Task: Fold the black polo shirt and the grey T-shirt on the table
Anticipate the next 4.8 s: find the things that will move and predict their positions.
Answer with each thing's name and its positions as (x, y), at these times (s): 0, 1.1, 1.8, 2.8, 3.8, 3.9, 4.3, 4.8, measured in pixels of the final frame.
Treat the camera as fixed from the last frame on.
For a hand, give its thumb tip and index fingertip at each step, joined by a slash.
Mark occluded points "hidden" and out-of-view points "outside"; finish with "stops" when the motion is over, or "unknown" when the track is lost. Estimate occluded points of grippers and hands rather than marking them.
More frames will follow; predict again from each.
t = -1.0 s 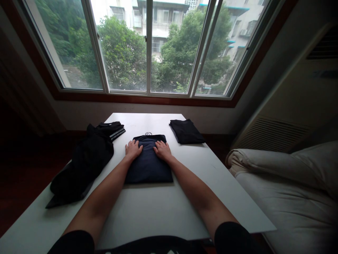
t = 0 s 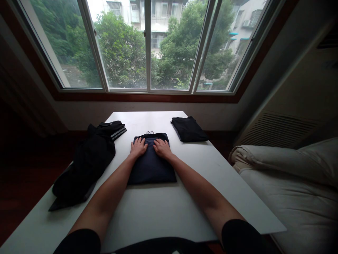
left hand: (147, 144)/(145, 139) (156, 142)/(155, 138) (155, 140)/(150, 136) (143, 141)/(141, 138) (157, 152)/(154, 145) (157, 154)/(154, 146) (152, 160)/(155, 148) (152, 157)/(153, 146)
right hand: (154, 146)/(154, 142) (158, 142)/(159, 137) (159, 142)/(161, 136) (159, 141)/(161, 136) (160, 142)/(163, 136) (160, 141)/(163, 136) (159, 142)/(161, 137) (158, 142)/(160, 137)

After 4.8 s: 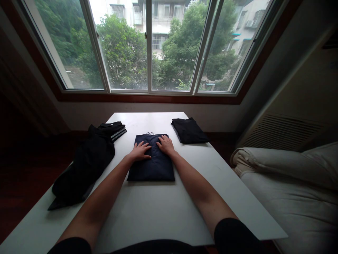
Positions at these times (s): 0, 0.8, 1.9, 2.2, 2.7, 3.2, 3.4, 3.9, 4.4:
folded navy blue shirt: (152, 157) (150, 149) (151, 149) (150, 149) (150, 144) stops
left hand: (151, 158)/(152, 147) (144, 146)/(142, 141) (151, 150)/(149, 145) (154, 163)/(154, 148) (155, 156)/(152, 143) (146, 148)/(145, 143) (147, 148)/(146, 143) (139, 145)/(141, 142) (141, 146)/(141, 143)
right hand: (157, 143)/(159, 138) (146, 149)/(147, 143) (159, 143)/(162, 138) (161, 141)/(162, 138) (162, 140)/(163, 137) (149, 147)/(149, 142) (153, 145)/(154, 141) (145, 149)/(146, 143) (149, 147)/(152, 141)

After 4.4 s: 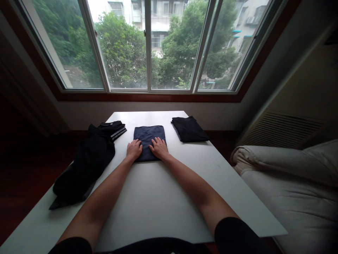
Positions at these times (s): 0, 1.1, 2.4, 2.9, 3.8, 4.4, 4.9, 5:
left hand: (141, 145)/(142, 142) (156, 161)/(158, 148) (146, 150)/(152, 144) (145, 143)/(146, 141) (137, 137)/(140, 136) (147, 144)/(148, 143) (143, 145)/(144, 146) (141, 145)/(142, 145)
right hand: (149, 146)/(152, 140) (158, 142)/(159, 139) (158, 138)/(157, 138) (149, 147)/(148, 140) (154, 143)/(151, 139) (151, 145)/(150, 143) stops

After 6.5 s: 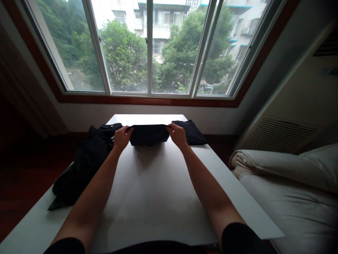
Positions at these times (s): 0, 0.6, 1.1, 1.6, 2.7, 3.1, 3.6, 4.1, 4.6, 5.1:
folded navy blue shirt: (149, 135) (151, 134) (155, 149) (155, 152) (154, 152) (153, 153) (176, 158) (194, 97) (190, 131) (188, 130)
right hand: (167, 127)/(167, 128) (171, 121)/(170, 123) (186, 116)/(181, 117) (181, 116)/(179, 116) (186, 114)/(183, 117) (185, 114)/(182, 117) (203, 102)/(202, 105) (223, 85)/(217, 89) (209, 140)/(207, 140) (183, 139)/(183, 135)

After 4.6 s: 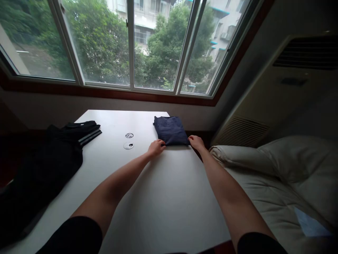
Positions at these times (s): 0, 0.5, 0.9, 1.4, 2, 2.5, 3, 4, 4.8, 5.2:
black polo shirt: (45, 169) (45, 169) (4, 180) (45, 184) (71, 196) (67, 195) (87, 188) (89, 197) (86, 210) (88, 207)
grey T-shirt: hidden hidden hidden (37, 170) (37, 176) (28, 182) (46, 175) (29, 172) stops
left hand: (165, 146)/(166, 145) (119, 146)/(120, 142) (98, 150)/(97, 151) (142, 179)/(140, 182) (87, 143)/(89, 144) (92, 154)/(93, 147) (91, 156)/(92, 144) (117, 185)/(123, 172) (102, 154)/(97, 149) (107, 155)/(106, 146)
right hand: (189, 139)/(187, 140) (164, 139)/(165, 135) (163, 142)/(164, 138) (147, 145)/(147, 144) (154, 144)/(152, 142) (166, 142)/(162, 138) (152, 143)/(150, 140) (126, 163)/(123, 155) (138, 157)/(137, 151) (129, 164)/(131, 152)

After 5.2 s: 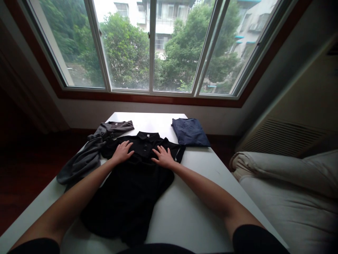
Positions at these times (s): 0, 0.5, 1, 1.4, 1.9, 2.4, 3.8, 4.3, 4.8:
black polo shirt: (135, 181) (134, 181) (137, 179) (137, 175) (138, 174) (138, 173) (148, 180) (147, 183) (147, 183)
left hand: (132, 151)/(132, 143) (123, 141)/(122, 137) (114, 142)/(114, 140) (111, 131)/(109, 128) (142, 143)/(140, 137) (139, 150)/(141, 147) (99, 253)/(109, 244) (139, 155)/(140, 152) (146, 143)/(141, 137)
right hand: (152, 160)/(153, 150) (170, 145)/(173, 141) (176, 140)/(176, 139) (181, 133)/(180, 133) (154, 142)/(158, 138) (151, 151)/(151, 149) (196, 205)/(194, 205) (166, 156)/(164, 153) (156, 142)/(158, 137)

